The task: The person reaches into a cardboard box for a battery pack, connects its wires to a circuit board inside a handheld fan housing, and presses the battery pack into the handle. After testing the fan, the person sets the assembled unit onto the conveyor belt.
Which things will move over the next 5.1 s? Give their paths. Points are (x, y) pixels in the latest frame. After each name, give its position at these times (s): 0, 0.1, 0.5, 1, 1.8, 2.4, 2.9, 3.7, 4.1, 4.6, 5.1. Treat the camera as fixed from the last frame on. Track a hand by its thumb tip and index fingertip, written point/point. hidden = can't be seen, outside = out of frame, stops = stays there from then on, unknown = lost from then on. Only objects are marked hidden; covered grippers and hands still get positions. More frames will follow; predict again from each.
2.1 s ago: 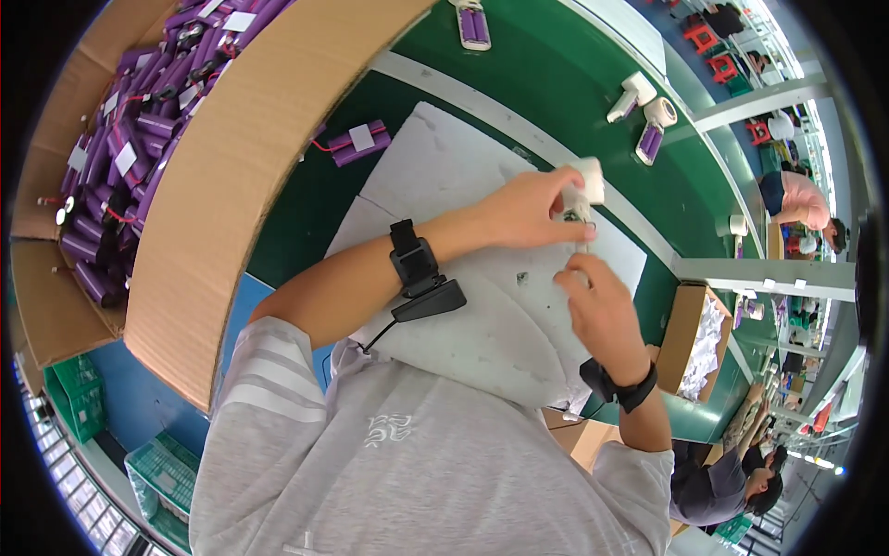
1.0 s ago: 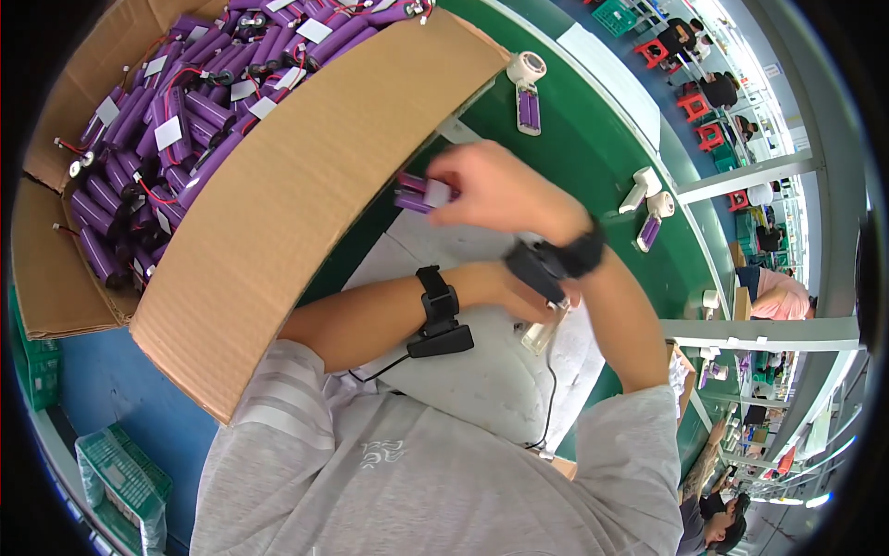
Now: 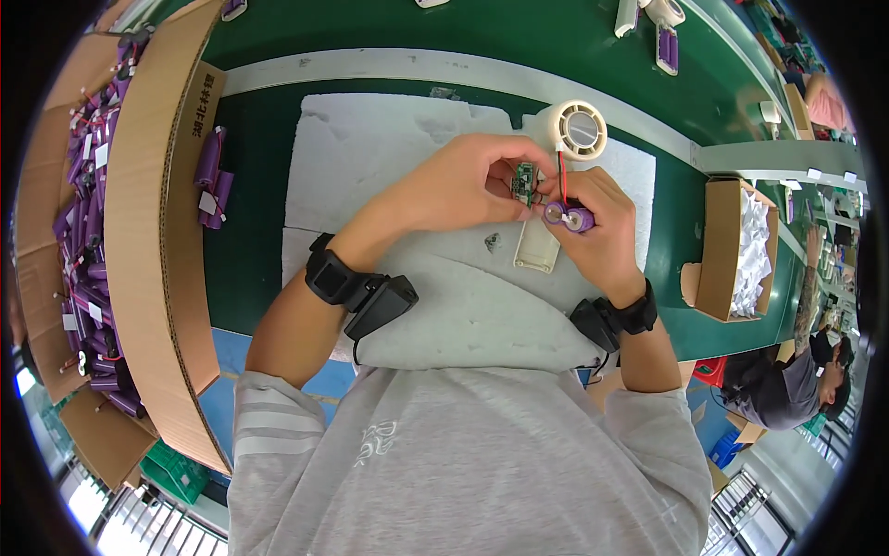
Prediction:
purple battery pack: (571, 217) (573, 216) (562, 224) (596, 225) (584, 225) (584, 222) (586, 219) (585, 208) (585, 208) (597, 216) (591, 219)
left hand: (531, 214)/(547, 183) (530, 213)/(545, 183) (529, 204)/(534, 188) (531, 211)/(532, 194) (524, 209)/(538, 184) (525, 199)/(542, 159) (529, 198)/(540, 162) (519, 193)/(534, 169) (522, 185)/(541, 169) (525, 194)/(543, 178) (526, 202)/(546, 177)
right hand: (546, 212)/(554, 196) (546, 211)/(555, 196) (534, 220)/(546, 206) (563, 211)/(566, 204) (551, 207)/(549, 195) (551, 204)/(552, 198) (554, 204)/(554, 203) (543, 196)/(559, 164) (546, 193)/(561, 159) (563, 204)/(570, 178) (563, 201)/(568, 184)

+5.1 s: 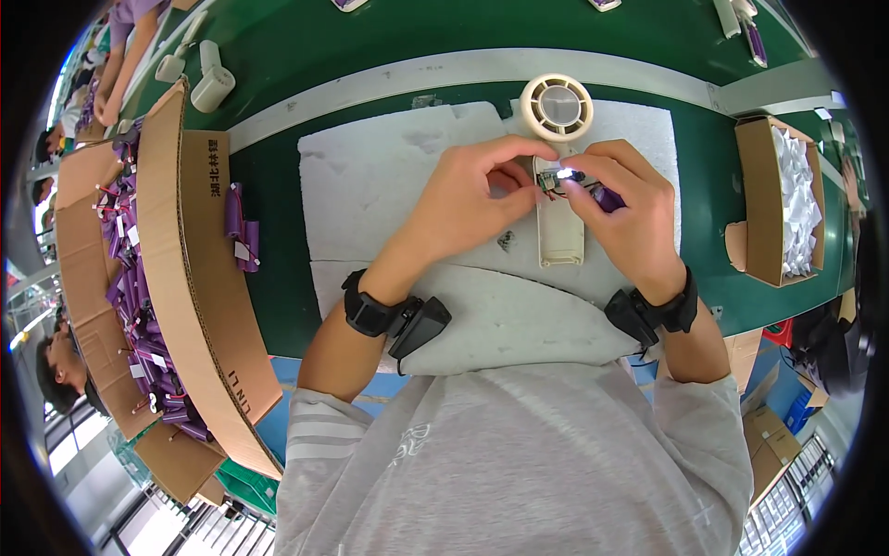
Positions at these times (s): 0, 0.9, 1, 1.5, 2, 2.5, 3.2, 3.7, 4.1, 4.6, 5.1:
white handheld fan housing: (558, 170) (565, 170) (566, 172) (546, 158) (531, 146) (532, 147) (534, 146) stops
purple battery pack: (607, 197) (610, 195) (612, 193) (619, 194) (588, 176) (585, 174) (586, 175) (585, 175) (587, 176) (584, 171) (596, 177)
left hand: (536, 193)/(551, 162) (533, 180)/(562, 158) (533, 181)/(565, 161) (523, 175)/(557, 152) (519, 172)/(537, 142) (523, 175)/(537, 143) (523, 171)/(539, 144) (526, 167)/(538, 141) (522, 170)/(538, 144) (527, 169)/(540, 142) (529, 165)/(544, 139)
right hand: (574, 183)/(574, 165) (574, 182)/(577, 157) (577, 182)/(581, 152) (603, 219)/(593, 158) (603, 189)/(607, 180) (605, 191)/(608, 183) (606, 188)/(609, 182) (605, 186)/(609, 180) (606, 188)/(615, 185) (611, 182)/(611, 175) (613, 160)/(604, 103)

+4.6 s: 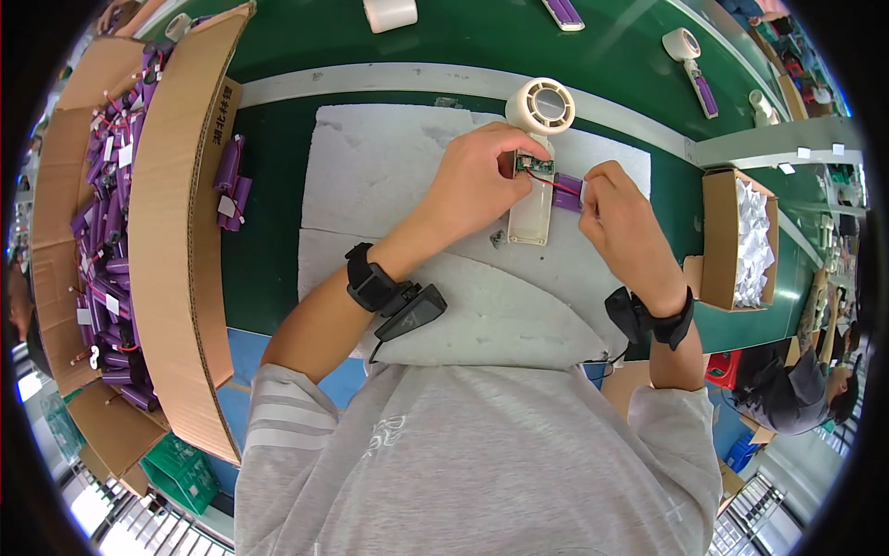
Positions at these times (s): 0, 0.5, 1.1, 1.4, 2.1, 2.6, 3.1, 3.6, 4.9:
white handheld fan housing: (535, 161) (521, 162) (533, 161) (545, 155) (543, 153) (536, 157) (530, 168) (604, 35) (614, 38)
purple battery pack: (571, 193) (571, 198) (578, 232) (572, 228) (540, 210) (532, 202) (526, 215) (604, 56) (625, 69)
white handheld fan housing: outside outside outside outside outside outside outside outside (492, 205)
left hand: (524, 182)/(540, 161) (526, 179)/(544, 159) (536, 188)/(552, 162) (534, 186)/(545, 165) (523, 178)/(547, 164) (528, 210)/(546, 170) (527, 213)/(549, 166) (538, 170)/(546, 134) (559, 179)/(545, 112)
right hand: (593, 207)/(595, 200) (599, 187)/(601, 138) (589, 287)/(557, 185) (573, 282)/(565, 183) (538, 254)/(544, 210) (529, 249)/(539, 206) (533, 243)/(538, 182) (615, 63)/(638, 26) (532, 98)/(577, 94)

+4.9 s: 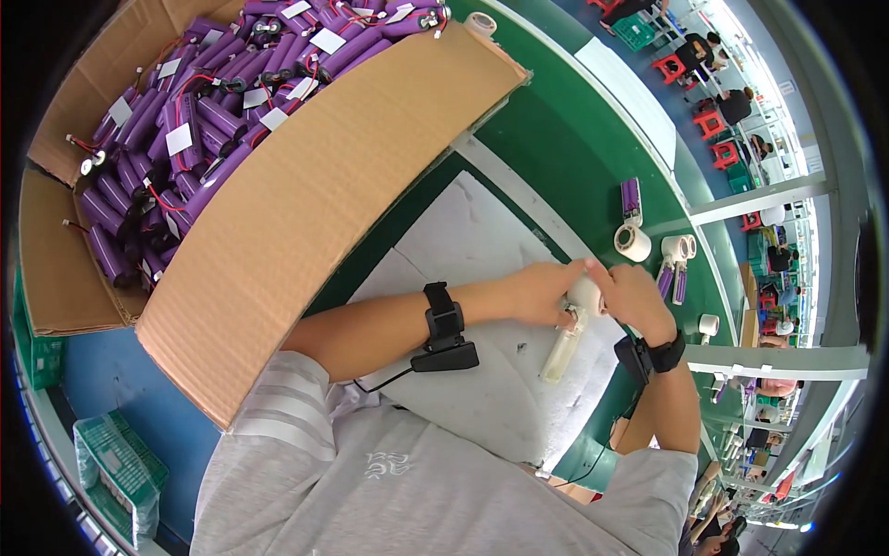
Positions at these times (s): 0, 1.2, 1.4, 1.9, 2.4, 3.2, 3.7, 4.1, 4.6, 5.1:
white handheld fan housing: (572, 325) (573, 320) (581, 318) (589, 319) (589, 321) (595, 321) (595, 321) (604, 323) (600, 322) (595, 321)
purple battery pack: hidden (598, 259) (632, 314) (578, 349) (568, 343) (578, 354) (588, 349) (588, 347) (578, 351) (580, 343)
left hand: (572, 324)/(584, 275) (562, 318)/(584, 272) (563, 314)/(590, 273) (540, 327)/(559, 315) (529, 315)/(551, 319) (550, 328)/(555, 323) (558, 323)/(562, 317) (557, 326)/(578, 307) (548, 323)/(571, 312) (547, 316)/(574, 306)
right hand: (588, 264)/(611, 275) (591, 277)/(594, 224) (632, 332)/(635, 292) (556, 332)/(573, 320) (549, 332)/(563, 325) (557, 335)/(558, 333) (568, 325)/(573, 319) (567, 327)/(567, 326) (558, 332)/(558, 336) (557, 325)/(577, 314)

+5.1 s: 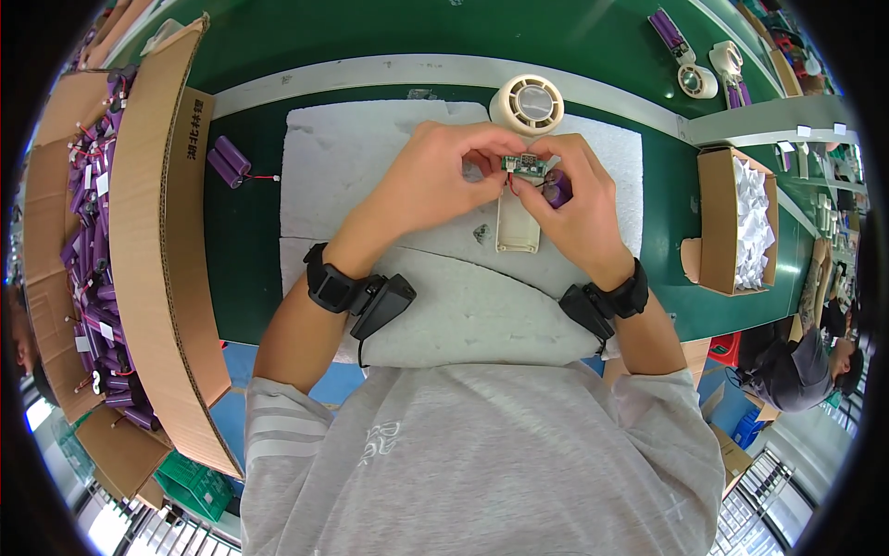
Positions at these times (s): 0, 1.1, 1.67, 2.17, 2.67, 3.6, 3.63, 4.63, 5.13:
right hand: (520, 179)/(535, 151) (525, 174)/(535, 143) (534, 179)/(540, 155) (535, 173)/(539, 155) (530, 169)/(541, 152) (575, 200)/(572, 180) (574, 200)/(572, 182) (573, 202)/(576, 197) (584, 188)/(582, 185)

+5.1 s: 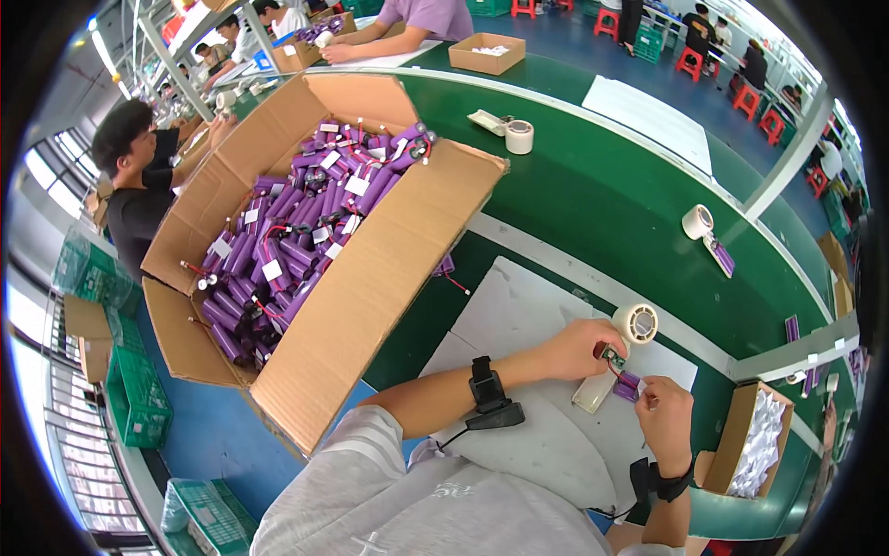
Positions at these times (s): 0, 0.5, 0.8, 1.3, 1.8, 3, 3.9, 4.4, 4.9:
white handheld fan housing: (613, 359) (616, 355) (627, 352) (660, 347) (658, 350) (658, 349) (626, 348) (685, 248) (685, 248)
purple battery pack: (629, 386) (637, 386) (637, 404) (679, 380) (653, 382) (646, 372) (612, 376) (683, 264) (683, 264)
purple battery pack: (444, 264) (444, 264) (444, 264) (444, 264) (444, 264) (444, 264) (444, 264) (444, 264) (554, 237)
left hand: (600, 364)/(619, 356) (605, 364)/(623, 356) (601, 369)/(619, 360) (596, 368)/(620, 355) (597, 364)/(618, 358) (589, 384)/(615, 357) (606, 375)/(629, 345) (606, 359)/(615, 342) (624, 356)/(635, 344)
right hand: (647, 393)/(647, 391) (660, 379)/(666, 362) (622, 413)/(626, 378) (621, 444)/(619, 376) (592, 432)/(610, 377) (591, 412)/(609, 390) (601, 399)/(623, 359) (496, 284)/(484, 250) (494, 223)/(492, 210)

